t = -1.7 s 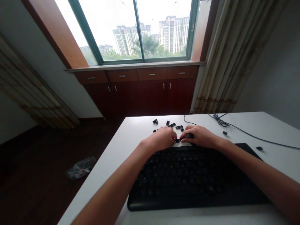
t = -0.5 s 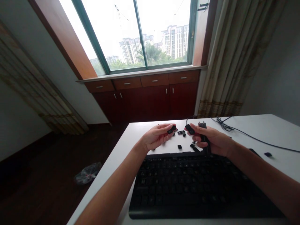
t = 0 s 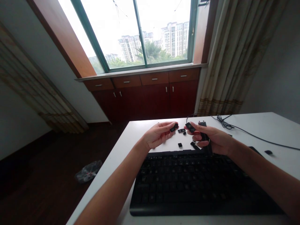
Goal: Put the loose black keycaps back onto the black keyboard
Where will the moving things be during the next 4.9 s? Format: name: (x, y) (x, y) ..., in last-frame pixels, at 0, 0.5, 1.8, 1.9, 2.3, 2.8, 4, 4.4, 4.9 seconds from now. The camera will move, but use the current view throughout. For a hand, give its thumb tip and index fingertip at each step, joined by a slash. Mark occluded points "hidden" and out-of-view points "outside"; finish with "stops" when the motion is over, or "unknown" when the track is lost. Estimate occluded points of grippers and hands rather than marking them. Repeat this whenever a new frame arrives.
black-handled hand tool: (205, 135) (200, 130) (225, 155) (225, 154) (227, 159) (226, 161) (227, 163) (230, 162) (228, 160)
small black keycap: (174, 128) (172, 140) hidden hidden hidden hidden hidden hidden hidden
wide black keycap: (190, 127) (190, 132) (208, 156) (208, 155) (209, 157) (208, 158) (208, 160) stops
left hand: (173, 125)/(177, 124) (177, 137)/(177, 137) (179, 141)/(179, 141) stops
right hand: (192, 124)/(188, 128) (189, 135)/(190, 135) (212, 160)/(209, 155) (211, 160)/(209, 156) (215, 164)/(206, 156) (216, 164)/(205, 157) (215, 165)/(211, 164) (217, 165)/(211, 163) (215, 165)/(214, 165)

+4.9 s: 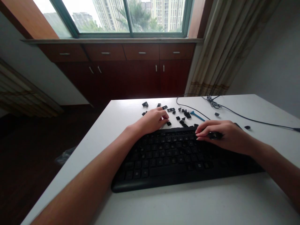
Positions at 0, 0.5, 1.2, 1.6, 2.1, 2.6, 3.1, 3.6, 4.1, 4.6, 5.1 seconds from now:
black-handled hand tool: (215, 135) (216, 133) (217, 135) (216, 136) (233, 111) (234, 114) (216, 108) (210, 111) (213, 124) stops
small black keycap: hidden hidden hidden hidden hidden hidden (170, 108) (170, 105) (152, 117) (133, 122) (134, 114)
left hand: (168, 120)/(168, 120) (168, 120)/(168, 120) (168, 120)/(168, 121) (169, 120)/(168, 120) (169, 120)/(169, 120) (168, 120)/(168, 120) (167, 106)/(171, 106) (167, 104)/(172, 104) (149, 115)/(153, 114) (128, 122)/(134, 119) (130, 116)/(135, 112)
right hand: (202, 140)/(200, 140) (202, 139)/(199, 138) (202, 141)/(201, 140) (203, 141)/(202, 142) (216, 107)/(235, 124) (197, 116)/(213, 134) (196, 105)/(203, 117) (196, 115)/(194, 113) (203, 132)/(201, 131) (201, 126)/(203, 124) (201, 126)/(200, 125)

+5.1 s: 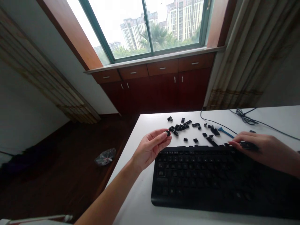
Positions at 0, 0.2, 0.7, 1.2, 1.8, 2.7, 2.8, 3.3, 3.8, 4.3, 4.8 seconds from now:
black-handled hand tool: (249, 146) (254, 143) (252, 170) (259, 163) (251, 162) (246, 183) (245, 184) (244, 185) (256, 170) (233, 153) (218, 133)
small black keycap: (168, 133) (184, 138) (223, 153) (227, 153) (225, 153) (217, 163) (217, 163) (217, 165) hidden hidden hidden
left hand: (165, 135)/(169, 131) (181, 140)/(184, 134) (226, 156)/(222, 150) (192, 146)/(195, 144) (171, 138)/(172, 140) (173, 138)/(173, 142) (174, 139)/(173, 142) (174, 138)/(174, 142) (173, 138)/(174, 141) (174, 139)/(174, 143) (198, 143)/(200, 140)
right hand: (235, 147)/(234, 145) (239, 143)/(234, 138) (234, 161)/(227, 152) (238, 160)/(230, 156) (236, 159)/(228, 155) (239, 174)/(221, 169) (240, 174)/(220, 168) (246, 175)/(222, 169) (233, 163)/(240, 171) (208, 146)/(224, 169) (208, 136)/(209, 133)

